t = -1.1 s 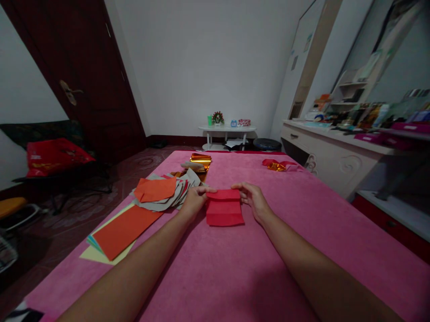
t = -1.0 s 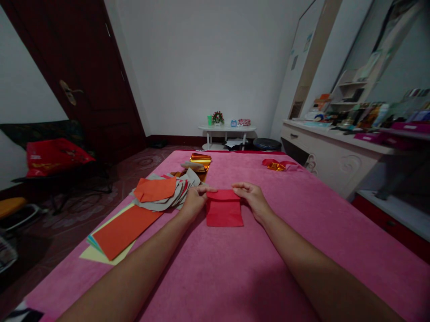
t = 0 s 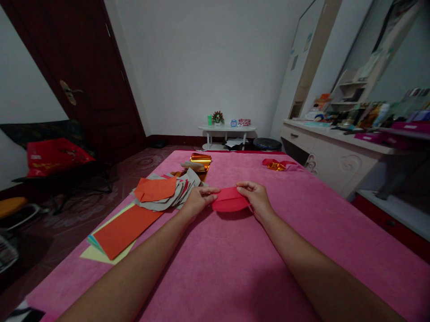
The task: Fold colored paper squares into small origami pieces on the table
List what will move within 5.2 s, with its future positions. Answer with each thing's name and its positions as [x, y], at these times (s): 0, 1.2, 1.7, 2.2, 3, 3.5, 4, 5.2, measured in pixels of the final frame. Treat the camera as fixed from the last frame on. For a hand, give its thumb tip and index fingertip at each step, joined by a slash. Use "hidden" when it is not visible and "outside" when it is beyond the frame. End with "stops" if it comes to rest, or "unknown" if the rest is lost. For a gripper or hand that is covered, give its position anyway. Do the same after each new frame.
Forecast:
red paper sheet: [230, 199] [224, 190] [222, 190] [216, 195] [223, 198] [227, 203] [225, 207] [227, 202]
left hand: [221, 196]/[221, 191] [216, 191]/[211, 178] [214, 188]/[210, 180] [210, 186]/[208, 180] [219, 194]/[214, 182] [222, 192]/[222, 188] [214, 188]/[208, 177] [222, 199]/[220, 189]
right hand: [237, 189]/[238, 185] [237, 197]/[234, 194] [235, 199]/[231, 194] [237, 205]/[224, 199] [233, 194]/[235, 177] [238, 184]/[235, 191] [238, 190]/[234, 184] [232, 195]/[230, 186]

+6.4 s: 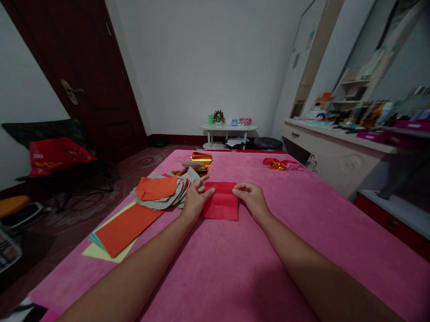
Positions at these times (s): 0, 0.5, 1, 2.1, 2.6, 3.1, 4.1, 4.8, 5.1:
left hand: [217, 189]/[210, 177] [218, 188]/[217, 189] [216, 190]/[215, 189] [219, 198]/[217, 191] [220, 199]/[216, 183] [222, 197]/[218, 187] [220, 193]/[220, 193] [218, 190]/[216, 191] [216, 189]/[214, 193]
right hand: [233, 190]/[235, 189] [235, 189]/[239, 182] [228, 198]/[229, 195] [229, 194]/[229, 197] [234, 189]/[235, 197] [238, 185]/[237, 190] [232, 193]/[229, 185] [234, 191]/[237, 176] [233, 192]/[233, 183]

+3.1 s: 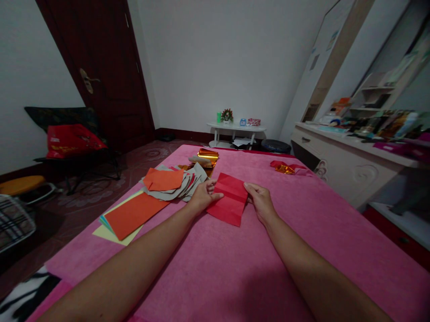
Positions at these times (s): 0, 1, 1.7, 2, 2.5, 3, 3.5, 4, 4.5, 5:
red paper sheet: [228, 199] [229, 196] [230, 196] [230, 198] [241, 189] [226, 181] [227, 187] [229, 190] [231, 194] [231, 195]
left hand: [228, 195]/[224, 185] [226, 190]/[226, 190] [224, 187]/[222, 188] [223, 186]/[220, 190] [223, 185]/[223, 191] [236, 195]/[235, 186] [221, 180]/[224, 177] [225, 182]/[227, 180] [224, 182]/[221, 173] [219, 188]/[221, 185]
right hand: [244, 184]/[242, 189] [238, 192]/[236, 184] [240, 190]/[244, 176] [239, 190]/[239, 181] [253, 182]/[250, 183] [239, 193]/[230, 185] [240, 187]/[243, 176] [238, 187]/[242, 180] [242, 182]/[244, 176] [245, 196]/[242, 187]

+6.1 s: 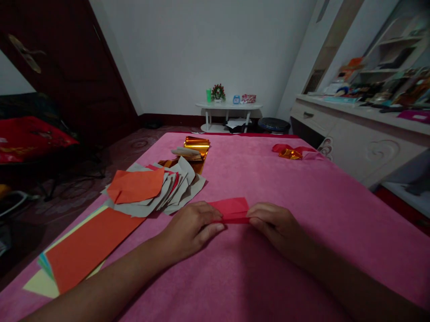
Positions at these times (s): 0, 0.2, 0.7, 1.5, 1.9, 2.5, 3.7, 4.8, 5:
red paper sheet: [230, 211] [231, 212] [229, 212] [229, 213] [228, 211] [232, 226] [232, 222] [228, 218] [228, 218]
left hand: [224, 226]/[226, 228] [220, 213]/[208, 232] [212, 219]/[210, 214] [219, 219]/[213, 204] [216, 227]/[218, 224] [211, 246]/[224, 236] [220, 236]/[220, 211] [224, 209]/[220, 195] [221, 208]/[219, 196]
right hand: [252, 219]/[253, 231] [248, 209]/[258, 222] [242, 212]/[250, 214] [241, 212]/[248, 202] [249, 223]/[253, 223] [261, 225]/[250, 228] [241, 200]/[246, 195] [239, 204]/[236, 197] [239, 204]/[235, 197]

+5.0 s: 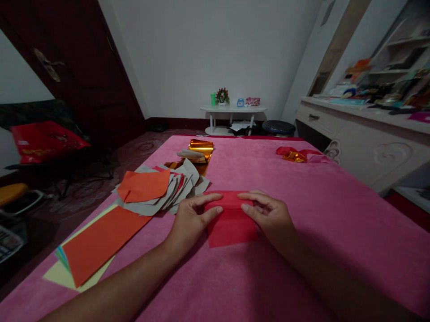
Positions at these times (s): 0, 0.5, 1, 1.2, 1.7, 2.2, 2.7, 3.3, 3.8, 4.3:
red paper sheet: [231, 218] [230, 218] [227, 204] [228, 201] [228, 202] [232, 210] [232, 205] [221, 193] [228, 193] [258, 228]
left hand: [224, 208]/[223, 197] [225, 213]/[221, 194] [223, 218]/[213, 182] [223, 220]/[212, 181] [227, 220]/[212, 182] [214, 202]/[213, 185] [214, 200]/[210, 181] [209, 198]/[199, 179] [219, 206]/[209, 181] [224, 210]/[227, 187]
right hand: [242, 205]/[238, 198] [242, 209]/[241, 192] [244, 211]/[242, 185] [247, 207]/[245, 186] [248, 206]/[246, 196] [252, 198]/[246, 192] [252, 202]/[250, 191] [252, 199]/[243, 195] [258, 195]/[249, 196] [262, 206]/[253, 205]

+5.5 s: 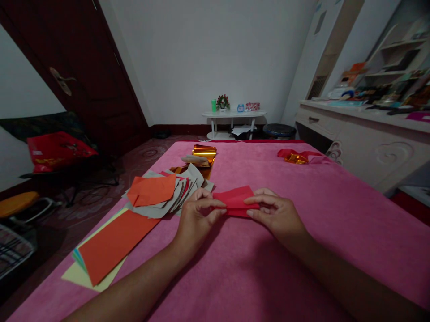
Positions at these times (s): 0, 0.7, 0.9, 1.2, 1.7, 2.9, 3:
red paper sheet: [235, 201] [239, 218] [239, 217] [235, 211] [233, 207] [236, 216] [229, 217]
left hand: [227, 208]/[227, 205] [224, 202]/[221, 195] [224, 203]/[224, 199] [218, 204]/[222, 196] [214, 209]/[223, 193] [210, 191]/[233, 210] [215, 196]/[229, 203]
right hand: [247, 211]/[245, 203] [249, 202]/[253, 205] [252, 200]/[250, 196] [256, 206]/[246, 201] [253, 205]/[246, 199] [256, 213]/[246, 211] [253, 225]/[240, 224]

